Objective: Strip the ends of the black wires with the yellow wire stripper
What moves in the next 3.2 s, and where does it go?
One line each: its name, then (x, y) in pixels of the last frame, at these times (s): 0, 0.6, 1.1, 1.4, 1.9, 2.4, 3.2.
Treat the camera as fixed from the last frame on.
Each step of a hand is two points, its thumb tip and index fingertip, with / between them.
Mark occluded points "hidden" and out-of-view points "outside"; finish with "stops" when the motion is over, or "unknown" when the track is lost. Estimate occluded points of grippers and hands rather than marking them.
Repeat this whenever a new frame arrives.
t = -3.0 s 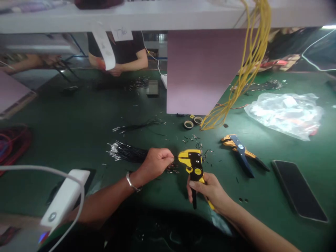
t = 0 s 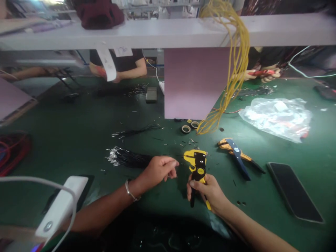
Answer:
yellow and black wire stripper: (199, 170) (190, 180) (186, 181) (187, 180) (197, 171) (188, 176) (188, 181)
short black wire with metal tip: (178, 164) (165, 150) (166, 155) (165, 154) (160, 147) (161, 148) (165, 151)
left hand: (177, 163)/(180, 170) (166, 148)/(170, 147) (167, 152)/(169, 154) (167, 152)/(169, 155) (161, 144)/(163, 146) (163, 145)/(164, 146) (165, 149)/(166, 148)
right hand: (188, 181)/(189, 185) (180, 191)/(183, 193) (179, 195)/(181, 197) (180, 192)/(180, 194) (186, 184)/(184, 184) (180, 192)/(178, 188) (179, 194)/(176, 192)

